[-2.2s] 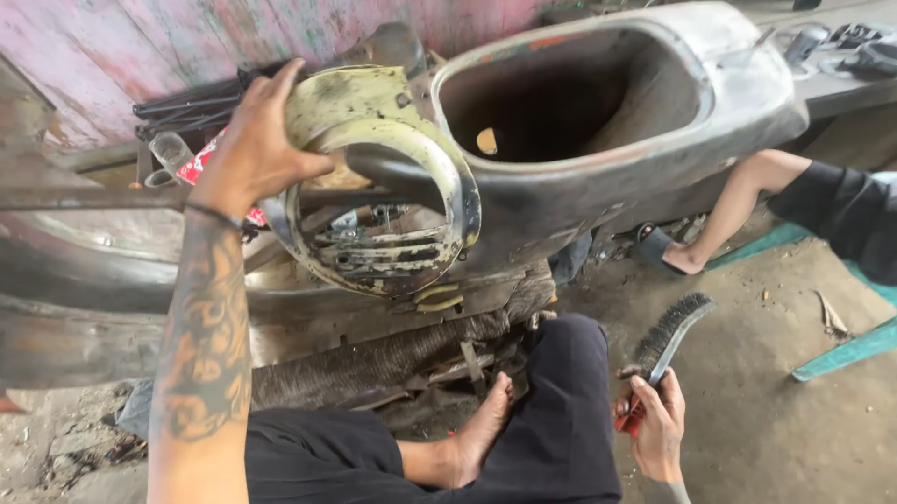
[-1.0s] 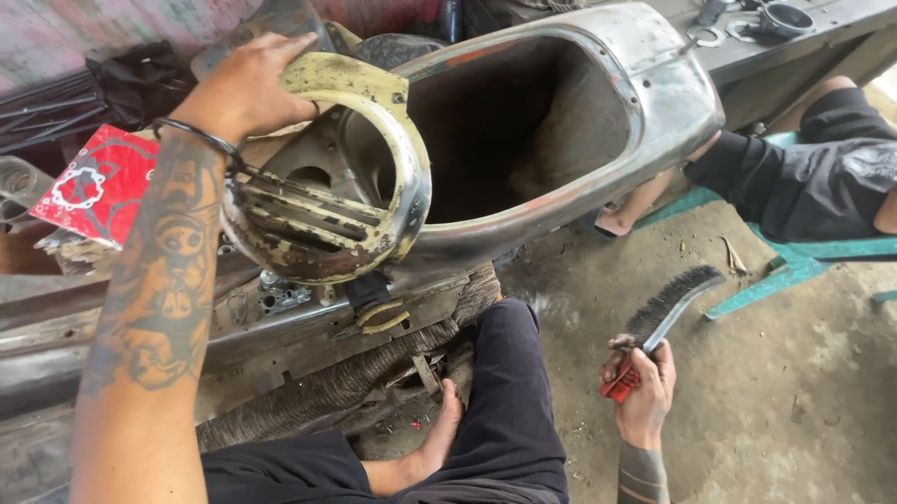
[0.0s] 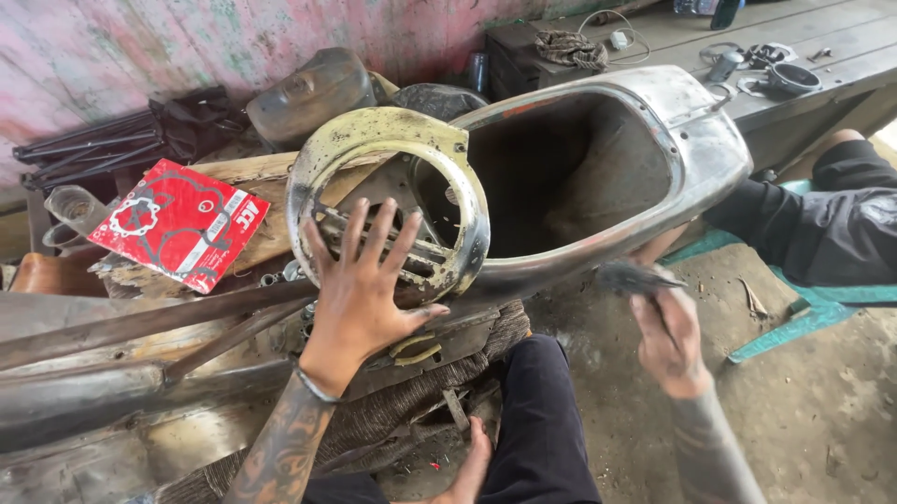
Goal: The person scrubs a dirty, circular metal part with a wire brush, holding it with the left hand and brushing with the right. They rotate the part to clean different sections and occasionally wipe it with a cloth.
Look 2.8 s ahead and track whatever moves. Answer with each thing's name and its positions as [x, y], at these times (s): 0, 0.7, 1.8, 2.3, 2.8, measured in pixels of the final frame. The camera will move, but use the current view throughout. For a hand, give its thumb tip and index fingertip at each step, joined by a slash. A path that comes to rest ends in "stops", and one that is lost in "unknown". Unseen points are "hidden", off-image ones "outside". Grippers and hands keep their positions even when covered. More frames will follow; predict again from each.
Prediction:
pale yellow circular metal fan cover: [388, 207] [389, 198] [394, 190] stops
wire brush with red handle: [648, 287] [501, 202] [481, 255] [483, 255] [485, 249]
left hand: [447, 314]/[418, 213] [411, 250]/[416, 216] stops
right hand: [641, 295]/[623, 273] [502, 151]/[533, 159] [490, 199]/[513, 211] [493, 198]/[516, 213] [498, 193]/[520, 212]

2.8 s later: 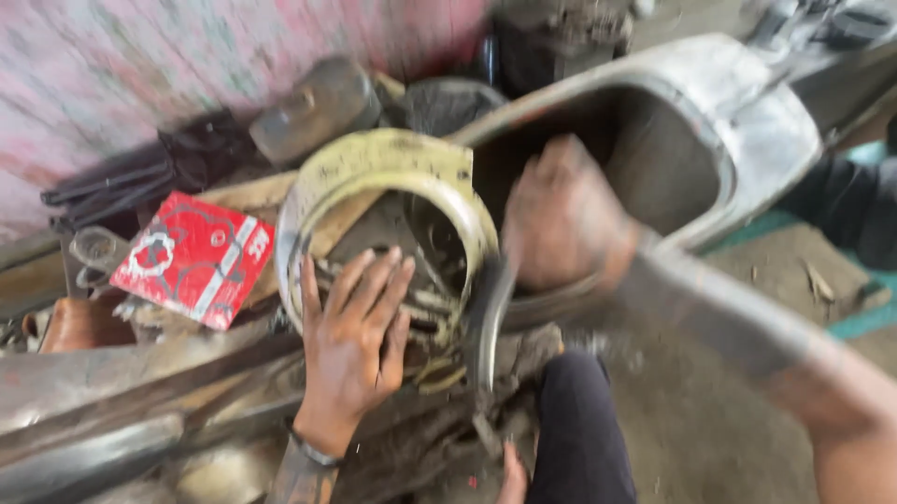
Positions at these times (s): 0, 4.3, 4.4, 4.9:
right hand: [505, 231]/[534, 248] [496, 225]/[526, 233] [505, 242]/[533, 246] [486, 207]/[515, 209]

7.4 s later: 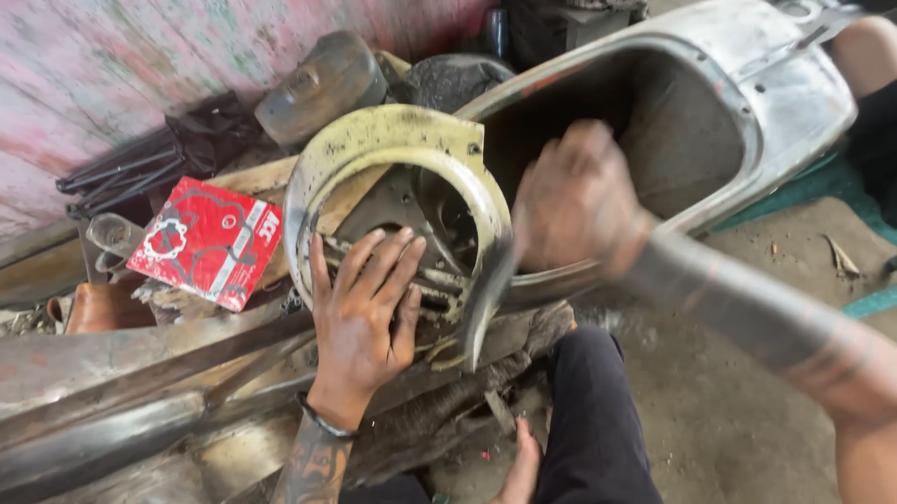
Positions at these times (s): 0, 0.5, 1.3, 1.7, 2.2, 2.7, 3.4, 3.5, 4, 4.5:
pale yellow circular metal fan cover: [398, 213] [400, 218] [392, 243] [378, 240] [376, 233] [370, 237] [373, 229] [380, 234] [379, 232] [382, 239]
wire brush with red handle: [495, 277] [502, 276] [560, 345] [503, 341] [501, 267] [494, 308] [511, 255] [473, 347] [504, 229] [475, 307]
right hand: [510, 230]/[543, 229] [516, 205]/[545, 213] [641, 440]/[582, 348] [505, 391]/[520, 318] [501, 367]/[511, 290] [500, 358]/[508, 282] [486, 356]/[507, 277] [478, 391]/[499, 314] [491, 348]/[507, 269] [501, 333]/[519, 250]

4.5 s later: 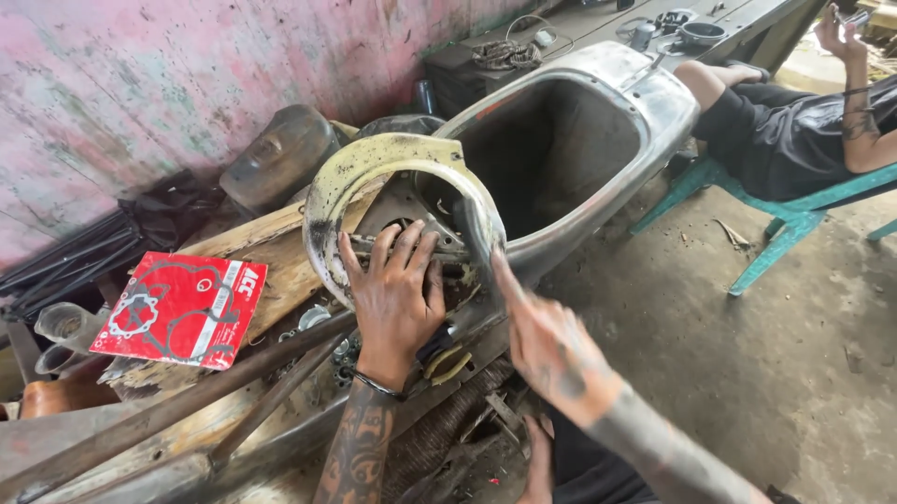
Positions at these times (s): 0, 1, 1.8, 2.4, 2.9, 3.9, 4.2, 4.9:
wire brush with red handle: [489, 255] [496, 267] [498, 199] [505, 187] [498, 246] [508, 220] [507, 219] [514, 200]
right hand: [512, 273]/[515, 199] [515, 294]/[517, 228] [519, 257]/[523, 189] [516, 236]/[512, 170] [520, 290]/[518, 227] [534, 251]/[511, 203] [529, 247]/[510, 192] [556, 304]/[535, 239]

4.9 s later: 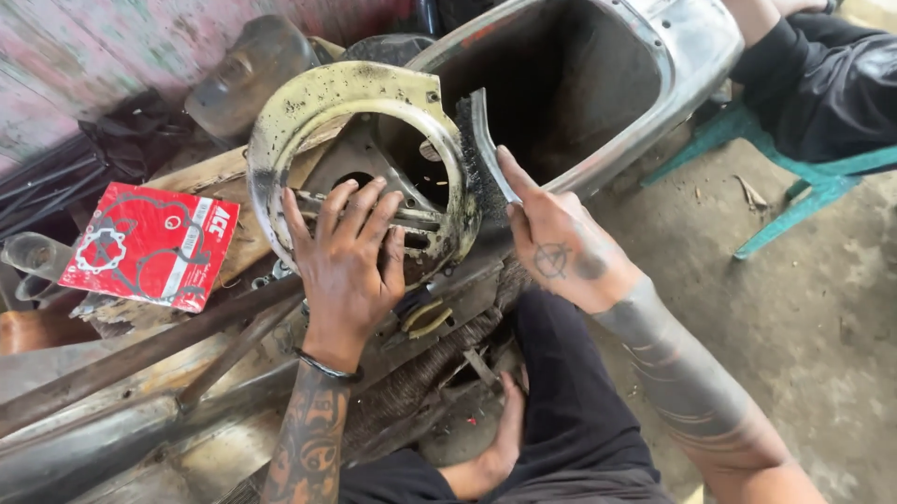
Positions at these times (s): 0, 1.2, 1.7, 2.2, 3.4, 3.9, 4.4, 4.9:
pale yellow circular metal fan cover: [362, 175] [371, 178] [373, 175] [375, 177] [369, 156] [370, 173] [374, 169] [378, 178]
wire brush with red handle: [491, 168] [487, 207] [495, 202] [497, 213] [493, 199] [499, 199] [523, 88] [528, 77]
left hand: [401, 230]/[402, 199] [406, 227]/[408, 199] [408, 228]/[410, 198] [405, 225]/[409, 196] [407, 230]/[405, 197] [407, 230]/[406, 201] [401, 233]/[402, 202] [388, 245]/[376, 207]
right hand: [527, 296]/[511, 218] [515, 185]/[488, 192] [518, 175]/[509, 167] [528, 160]/[522, 159] [513, 181]/[495, 176] [521, 182]/[503, 171] [548, 82]/[527, 75] [551, 67]/[537, 69]

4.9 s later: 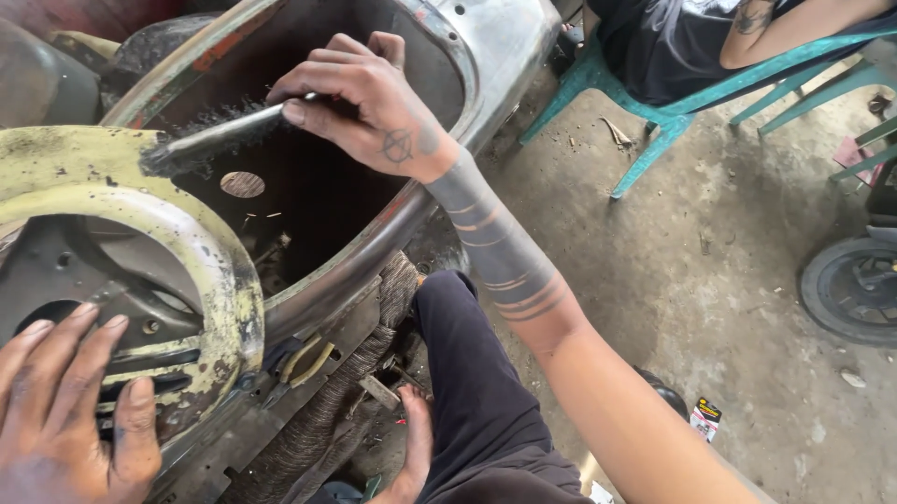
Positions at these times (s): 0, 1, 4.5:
pale yellow circular metal fan cover: [98, 287] [89, 289] [36, 322]
wire brush with red handle: [259, 123] [267, 277] [278, 167]
left hand: [136, 376]/[114, 321] [157, 367]/[136, 318] [140, 366]/[121, 310]
right hand: [282, 110]/[275, 106] [271, 292]/[275, 257] [268, 162]/[274, 130]

